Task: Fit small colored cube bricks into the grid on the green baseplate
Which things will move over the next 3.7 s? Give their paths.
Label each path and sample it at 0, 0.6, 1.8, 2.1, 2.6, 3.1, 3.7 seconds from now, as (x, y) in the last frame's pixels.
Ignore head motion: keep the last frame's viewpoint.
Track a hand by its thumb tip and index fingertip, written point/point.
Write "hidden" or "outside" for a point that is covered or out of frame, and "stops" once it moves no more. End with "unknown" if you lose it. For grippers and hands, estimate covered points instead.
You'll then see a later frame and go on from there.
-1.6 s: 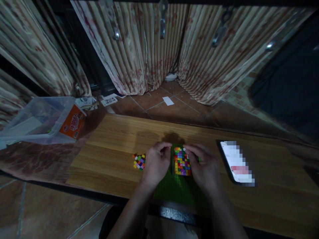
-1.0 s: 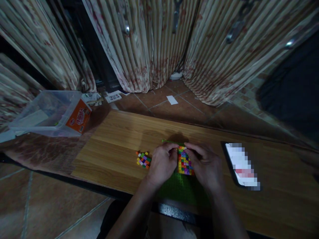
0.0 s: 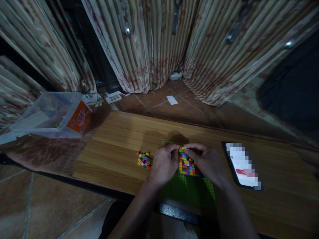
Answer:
yellow cube brick: hidden (176, 143) (185, 147) (187, 148) hidden hidden hidden
left hand: (175, 150)/(183, 149) (176, 144)/(178, 140) (177, 150)/(183, 144) (181, 153)/(191, 148) (180, 155)/(194, 151) (152, 134)/(156, 129) (122, 133)/(122, 132)
right hand: (184, 149)/(182, 148) (190, 148)/(188, 143) (190, 150)/(188, 149) (189, 151)/(187, 150) (189, 151)/(187, 150) (190, 153)/(189, 146) (135, 156)/(139, 155)

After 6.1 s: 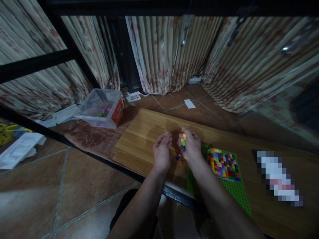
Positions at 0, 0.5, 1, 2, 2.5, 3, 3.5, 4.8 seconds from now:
bunch of small colored cube bricks: (183, 142) (169, 147) (168, 147) (157, 145) (165, 146) (158, 145) (154, 142) hidden
left hand: (169, 134)/(169, 134) (165, 134)/(169, 134) (164, 136)/(166, 138) (155, 137)/(157, 137) (160, 137)/(164, 136) (158, 135)/(161, 131) (147, 131)/(151, 134) unknown
right hand: (182, 126)/(184, 136) (167, 134)/(169, 135) (174, 125)/(169, 125) (169, 144)/(170, 146) (169, 128)/(169, 138) (164, 123)/(160, 132) (170, 140)/(166, 139) (240, 155)/(234, 153)

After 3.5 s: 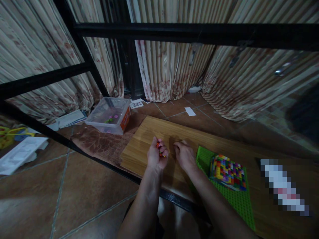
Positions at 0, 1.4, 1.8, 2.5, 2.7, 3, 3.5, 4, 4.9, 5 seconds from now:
green baseplate with colorful brick grid: (225, 184) (225, 184) (225, 184) (225, 184) (225, 184) (225, 184) (225, 184) (234, 187) (243, 183) (243, 183)
bunch of small colored cube bricks: (160, 149) hidden (214, 172) (212, 168) (212, 168) (212, 168) (211, 167) (209, 160) (216, 158) (217, 157)
right hand: (176, 146)/(172, 146) (246, 163)/(239, 160) (241, 162)/(233, 158) (235, 161)/(229, 149) (235, 160)/(228, 148) (233, 162)/(226, 150) (229, 160)/(222, 159) (234, 162)/(228, 157) (240, 157)/(231, 154) (239, 157)/(230, 153)

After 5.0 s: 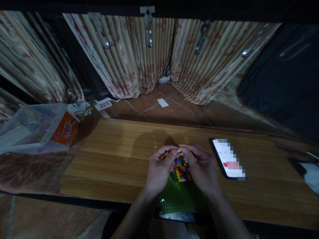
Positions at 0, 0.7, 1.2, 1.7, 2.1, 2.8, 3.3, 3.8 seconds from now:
bunch of small colored cube bricks: (163, 156) (164, 156) (158, 155) (161, 155) (163, 155) (165, 154) (168, 157) (158, 152)
yellow cube brick: (180, 149) (189, 146) hidden hidden hidden hidden hidden hidden
pink cube brick: (178, 151) (177, 149) (170, 148) (173, 149) (173, 148) (179, 147) (181, 148) hidden
left hand: (179, 149)/(178, 150) (176, 148)/(177, 150) (173, 145)/(170, 147) (176, 146)/(174, 150) (174, 147)/(174, 150) (178, 146)/(179, 144) (181, 148)/(182, 148) (171, 143)/(169, 143)
right hand: (183, 150)/(177, 147) (192, 148)/(187, 147) (189, 153)/(183, 154) (186, 153)/(182, 155) (185, 154)/(180, 155) (187, 151)/(182, 145) (185, 151)/(180, 149) (191, 153)/(185, 153)

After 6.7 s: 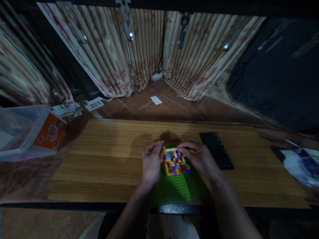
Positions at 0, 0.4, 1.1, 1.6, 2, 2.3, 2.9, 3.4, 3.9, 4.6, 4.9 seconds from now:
orange cube brick: hidden hidden hidden (180, 144) (188, 144) (179, 147) (185, 144) (185, 145) (181, 148) (179, 148) hidden
green cube brick: hidden hidden hidden (175, 145) (184, 144) (175, 146) (169, 143) (160, 141) (163, 141) (167, 142) (169, 143)
left hand: (164, 142)/(164, 143) (161, 139)/(164, 142) (166, 141)/(170, 138) (165, 139)/(170, 140) (166, 141)/(168, 142) (177, 148)/(179, 148) (169, 145)/(170, 143) (163, 139)/(160, 143) (165, 140)/(163, 144) (165, 140)/(165, 143) (170, 143)/(170, 144)
right hand: (178, 149)/(176, 150) (177, 150)/(176, 150) (170, 151)/(166, 146) (179, 147)/(177, 145) (185, 147)/(186, 145) (177, 151)/(174, 145) (184, 146)/(181, 141) (186, 148)/(184, 147) (180, 149)/(179, 148) (179, 149)/(177, 147) (185, 144)/(180, 139)

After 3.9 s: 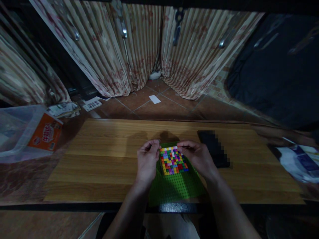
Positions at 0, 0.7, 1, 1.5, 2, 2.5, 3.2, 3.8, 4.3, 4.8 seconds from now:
green cube brick: (160, 141) (164, 142) (166, 142) (173, 150) (185, 144) (180, 145) (180, 145) hidden hidden hidden
lime green cube brick: hidden hidden hidden hidden hidden hidden hidden (154, 152) (158, 153) (177, 145)
left hand: (162, 140)/(160, 143) (162, 139)/(163, 142) (167, 142)/(167, 144) (173, 147)/(170, 158) (158, 137)/(160, 144) (162, 139)/(162, 145) (163, 139)/(162, 145) (146, 137)/(153, 134) (149, 137)/(159, 133) (147, 141)/(150, 140)
right hand: (177, 148)/(176, 147) (176, 149)/(174, 147) (182, 143)/(177, 138) (174, 149)/(166, 147) (186, 144)/(185, 144) (183, 147)/(179, 146) (181, 147)/(178, 146) (181, 145)/(179, 142) (160, 155)/(156, 153) (177, 149)/(175, 145)

